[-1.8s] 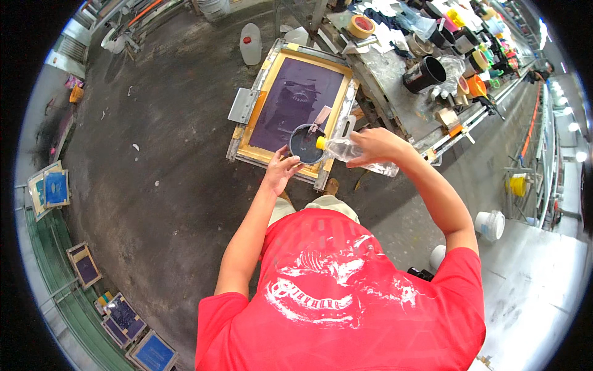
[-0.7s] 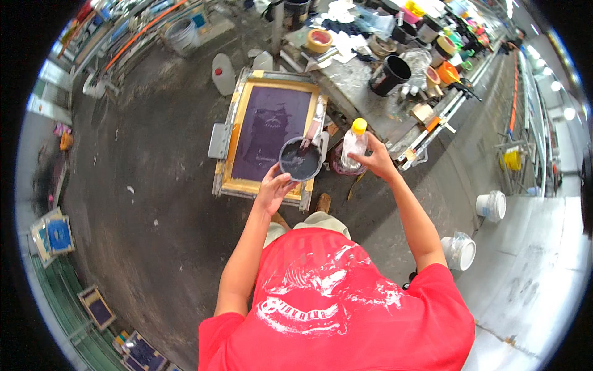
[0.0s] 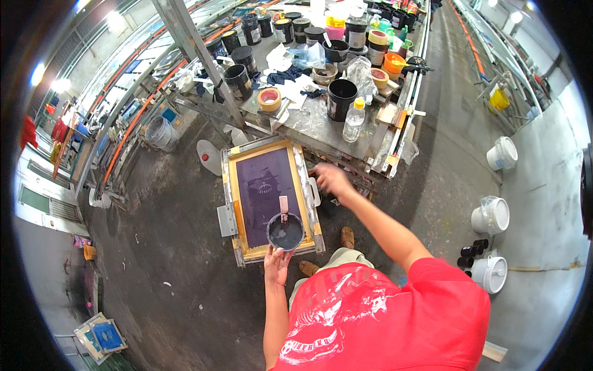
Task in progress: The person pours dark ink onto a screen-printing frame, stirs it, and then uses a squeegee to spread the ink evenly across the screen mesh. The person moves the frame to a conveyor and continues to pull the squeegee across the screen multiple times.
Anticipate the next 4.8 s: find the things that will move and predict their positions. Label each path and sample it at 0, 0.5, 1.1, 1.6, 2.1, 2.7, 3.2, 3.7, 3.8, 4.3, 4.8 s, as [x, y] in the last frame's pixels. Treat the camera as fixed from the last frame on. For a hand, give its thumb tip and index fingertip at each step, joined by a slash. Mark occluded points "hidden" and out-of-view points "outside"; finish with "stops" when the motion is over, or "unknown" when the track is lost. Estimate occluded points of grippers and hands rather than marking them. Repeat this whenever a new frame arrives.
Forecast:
small ink spatula: [284, 210] [284, 234] [279, 237] [276, 232] [277, 223] [286, 218] [286, 222] [286, 229] [281, 233] [279, 233] [284, 218]
right hand: [318, 167]/[318, 164] [285, 243]/[281, 239] [282, 234]/[279, 233] [280, 228]/[280, 228] [284, 221]/[281, 219] [292, 217]/[289, 215] [290, 221]/[289, 221] [289, 225]/[287, 223] [284, 231]/[282, 228] [284, 229]/[282, 228] [291, 218]/[288, 216]

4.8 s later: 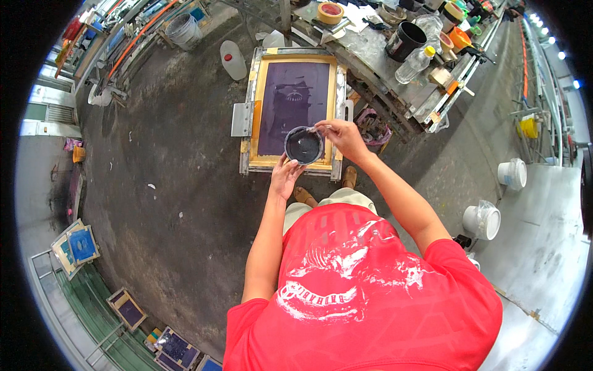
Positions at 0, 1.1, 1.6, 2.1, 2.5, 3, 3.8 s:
plastic cup of dark ink: [304, 146] [301, 149] [300, 151] [272, 147] [299, 142] [276, 138] [260, 144]
small ink spatula: [315, 129] [311, 154] [318, 140] [325, 145] [328, 142] [316, 137] [269, 139]
left hand: [294, 162]/[292, 151] [292, 165]/[290, 154] [294, 165]/[283, 153] [265, 164]/[246, 153] [283, 164]/[262, 146] [264, 158]/[243, 142] [251, 156]/[247, 150]
right hand: [323, 131]/[320, 128] [324, 160]/[313, 157] [330, 144]/[324, 139] [337, 150]/[332, 144] [337, 147]/[333, 141] [325, 139]/[321, 134] [280, 144]/[277, 142]

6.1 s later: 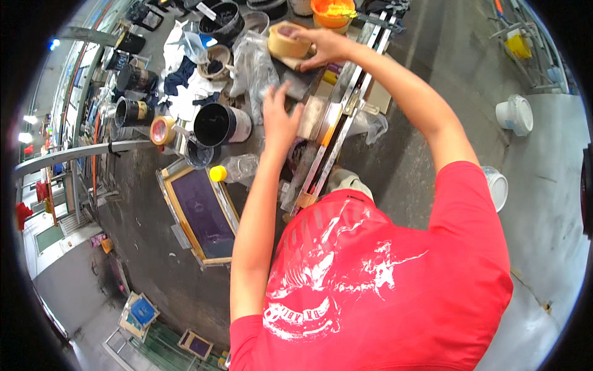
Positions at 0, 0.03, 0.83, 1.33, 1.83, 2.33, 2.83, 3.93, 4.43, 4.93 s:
wooden squeegee with orange blade: hidden hidden [298, 58] [281, 53] [231, 78] [221, 102] [244, 103] [253, 104] stops
roll of tan packing tape: [289, 40] [290, 39] [320, 25] [303, 40] [299, 49] stops
left hand: [300, 106]/[287, 83] [298, 102]/[282, 80] [312, 82]/[299, 80] [297, 57]/[291, 55] [222, 97]/[242, 94] [214, 116]/[233, 108] [226, 131]/[237, 114] [240, 123]/[265, 122] [243, 119]/[261, 124] [236, 135]/[244, 113]
right hand: [301, 67]/[288, 36] [302, 64]/[291, 34] [322, 37]/[319, 27] [319, 47]/[313, 39] [311, 69]/[294, 51] [278, 89]/[266, 76] [300, 104]/[287, 99] [304, 124]/[283, 120] [302, 128]/[286, 127] [324, 89]/[295, 90]

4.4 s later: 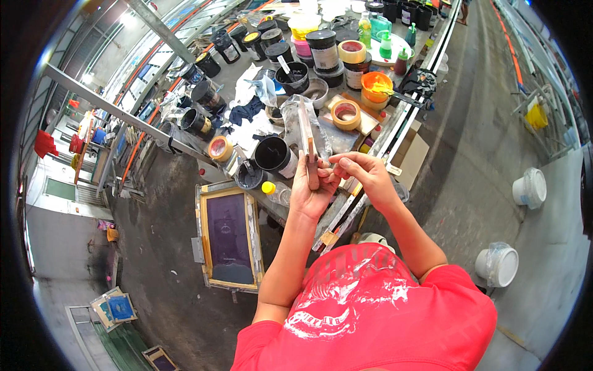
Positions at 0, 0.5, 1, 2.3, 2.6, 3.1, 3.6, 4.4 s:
wooden squeegee with orange blade: [309, 146] [312, 138] [290, 133] [235, 152] [232, 131] [281, 122] [298, 159] [295, 193]
left hand: [299, 153]/[312, 159] [298, 155]/[303, 147] [302, 173]/[286, 154] [282, 189]/[238, 166] [270, 181]/[239, 154] [265, 159]/[276, 137] [268, 178]/[283, 164] [285, 204]/[302, 209]
right hand: [344, 162]/[332, 161] [363, 136]/[343, 136] [348, 133]/[330, 132] [323, 110]/[302, 122] [320, 105]/[299, 113] [354, 145]/[337, 146] [325, 176]/[327, 192] [299, 197]/[302, 213]

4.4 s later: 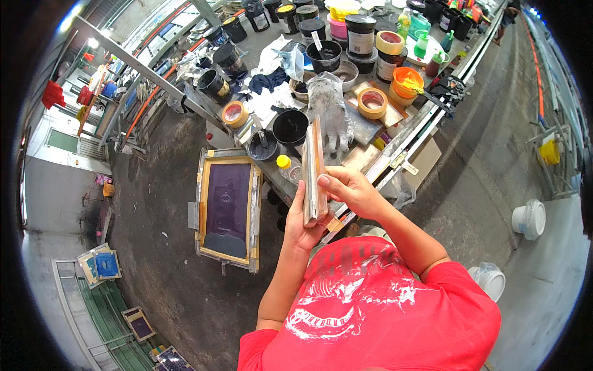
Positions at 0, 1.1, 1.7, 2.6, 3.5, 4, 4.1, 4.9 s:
wooden squeegee with orange blade: [313, 172] [334, 192] [271, 107] [344, 190] [366, 171] [369, 164] stops
roll of tan packing tape: [372, 103] [372, 103] [372, 103] [372, 103] [395, 113] [418, 173] [405, 154] [362, 114]
left hand: [299, 182]/[316, 189] [316, 202]/[318, 189] [267, 118]/[282, 122] [321, 196]/[320, 191] [355, 174]/[359, 173] [355, 149]/[357, 149] [349, 173]/[353, 172] outside/[162, 359]
right hand: [320, 177]/[318, 194] [358, 134]/[334, 148] [342, 188]/[329, 212] [379, 164]/[354, 164] [396, 134]/[401, 126] [413, 196]/[419, 186] [404, 178]/[409, 168] [278, 239]/[277, 226]

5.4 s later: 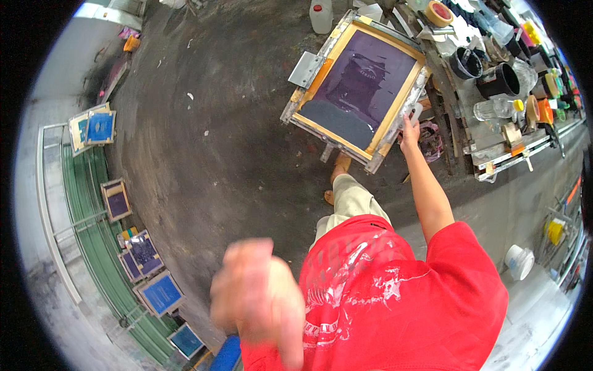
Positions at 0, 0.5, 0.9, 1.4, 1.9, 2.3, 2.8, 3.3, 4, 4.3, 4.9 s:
screen-printing frame with purple mesh: [359, 90] [356, 85] [351, 78] [265, 47] [239, 45] [242, 32] outside outside outside outside outside
metal-handled squeegee: [309, 71] [311, 81] [307, 79] [237, 59] [231, 69] [235, 3] [244, 19] outside outside outside outside
left hand: [286, 347]/[264, 321] [302, 74]/[292, 76] [301, 67]/[305, 79] [232, 56]/[231, 53] [226, 69]/[226, 66] [229, 6]/[231, 2] [231, 26]/[239, 15] outside outside outside outside
right hand: [406, 113]/[408, 114] [410, 125]/[413, 125] [406, 131]/[405, 131] [332, 59]/[330, 61] [290, 35]/[293, 37] [287, 22]/[291, 25] outside/[307, 0] outside outside outside outside

